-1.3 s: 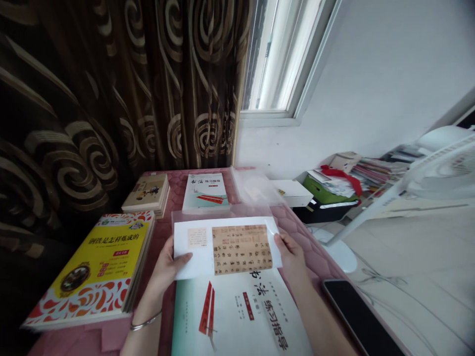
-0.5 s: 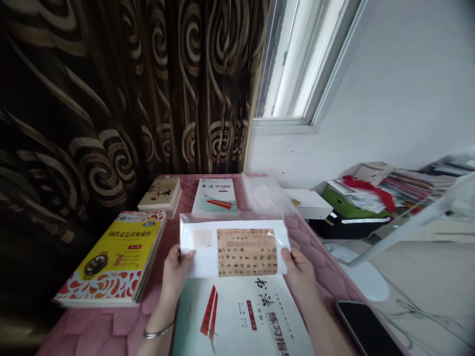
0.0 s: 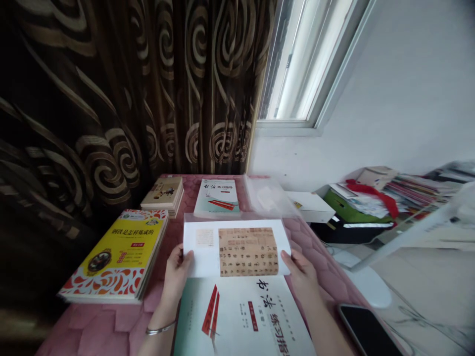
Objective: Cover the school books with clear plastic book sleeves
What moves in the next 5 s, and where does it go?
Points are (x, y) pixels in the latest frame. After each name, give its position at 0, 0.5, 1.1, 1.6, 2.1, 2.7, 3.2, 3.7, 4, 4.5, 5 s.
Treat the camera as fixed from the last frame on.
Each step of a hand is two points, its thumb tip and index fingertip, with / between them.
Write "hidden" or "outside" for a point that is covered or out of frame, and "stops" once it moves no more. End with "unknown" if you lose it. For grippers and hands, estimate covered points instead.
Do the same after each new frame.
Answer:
left hand: (193, 251)/(191, 247) (193, 252)/(191, 248) (192, 251)/(190, 251) (194, 253)/(190, 250) (192, 252)/(190, 249) (191, 248)/(189, 249) (194, 241)/(191, 233) (196, 242)/(200, 231) (227, 264)/(225, 247) (225, 265)/(223, 245) (202, 255)/(202, 240)
right hand: (281, 254)/(278, 255) (282, 252)/(280, 260) (283, 250)/(281, 259) (281, 253)/(277, 259) (281, 252)/(280, 261) (276, 251)/(275, 258) (267, 235)/(265, 239) (264, 238)/(263, 230) (264, 238)/(261, 232) (231, 263)/(229, 247) (251, 278)/(257, 259)

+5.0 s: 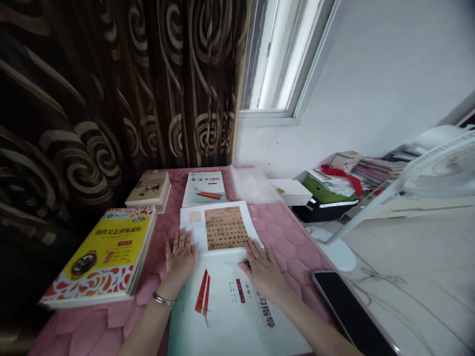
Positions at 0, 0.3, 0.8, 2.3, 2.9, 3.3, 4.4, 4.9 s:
white and teal calligraphy workbook: (221, 263) (221, 263) (221, 263) (218, 276) stops
clear plastic book sleeve: (216, 219) (215, 219) (214, 221) (214, 230) stops
left hand: (192, 246)/(191, 232) (184, 249)/(179, 241) (180, 265)/(176, 264) (210, 276)/(205, 256) (200, 262)/(187, 247) (214, 230)/(207, 217) (194, 228)/(187, 218) (188, 234)/(180, 225)
right hand: (239, 261)/(244, 244) (249, 257)/(256, 243) (257, 246)/(257, 246) (221, 278)/(220, 257) (239, 275)/(241, 252) (240, 275)/(243, 252) (230, 223)/(239, 216) (231, 223)/(241, 216)

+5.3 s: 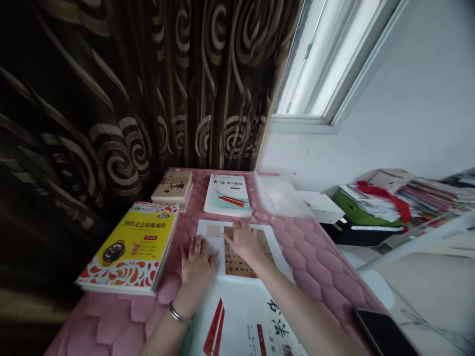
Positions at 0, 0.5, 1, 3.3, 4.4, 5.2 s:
left hand: (209, 253)/(204, 240) (210, 254)/(201, 241) (211, 254)/(200, 242) (292, 268)/(277, 248) (223, 232)/(227, 221) (204, 227)/(204, 220)
right hand: (223, 233)/(233, 224) (196, 226)/(209, 223) (201, 222)/(209, 223) unknown

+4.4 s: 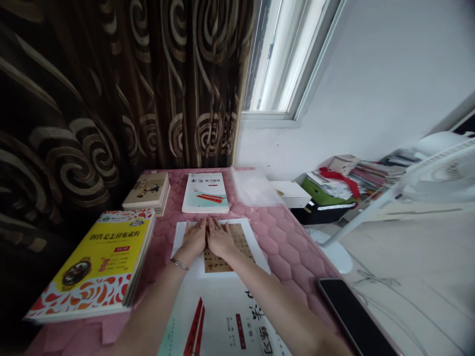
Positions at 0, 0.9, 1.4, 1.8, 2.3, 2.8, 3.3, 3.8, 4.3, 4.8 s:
white and teal calligraphy workbook: (217, 282) (217, 283) (217, 282) (220, 282) (219, 271) (218, 260) (218, 253) (220, 267) stops
clear plastic book sleeve: (215, 233) (214, 234) (213, 233) (215, 228) (216, 216) (214, 202) (215, 199) (218, 228) (220, 273) (224, 268)
left hand: (202, 231)/(206, 220) (183, 230)/(183, 223) (187, 215)/(183, 215) (183, 216)/(178, 220) (181, 209)/(179, 210) (181, 196)/(178, 197) (182, 196)/(179, 198) (172, 229)/(172, 230) (160, 291)/(171, 288) (161, 290)/(187, 266)
right hand: (207, 232)/(207, 219) (253, 227)/(249, 223) unknown

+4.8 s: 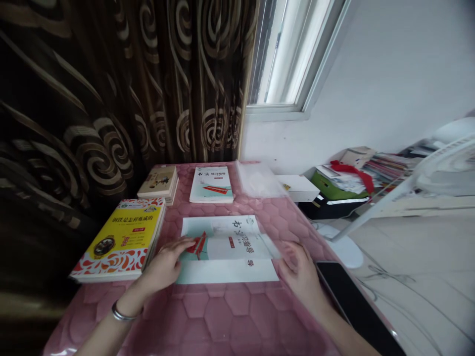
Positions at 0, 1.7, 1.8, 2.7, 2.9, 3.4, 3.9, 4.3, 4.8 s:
white and teal calligraphy workbook: (225, 248) (223, 258) (224, 257) stops
left hand: (173, 263)/(194, 244) (198, 243)/(201, 237) (205, 245)/(202, 231) (229, 258)/(225, 239) (218, 256)/(213, 237) (215, 255)/(210, 237) (233, 263)/(226, 241) (232, 263)/(226, 242) (227, 277)/(220, 253)

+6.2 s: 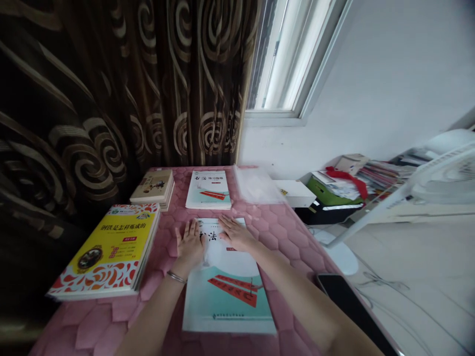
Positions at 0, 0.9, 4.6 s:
white and teal calligraphy workbook: (225, 270) (226, 269) (225, 260)
left hand: (202, 236)/(199, 222) (201, 292)/(201, 267) (194, 236)/(191, 236)
right hand: (219, 234)/(218, 221) (219, 233)/(217, 220) (235, 291)/(225, 281)

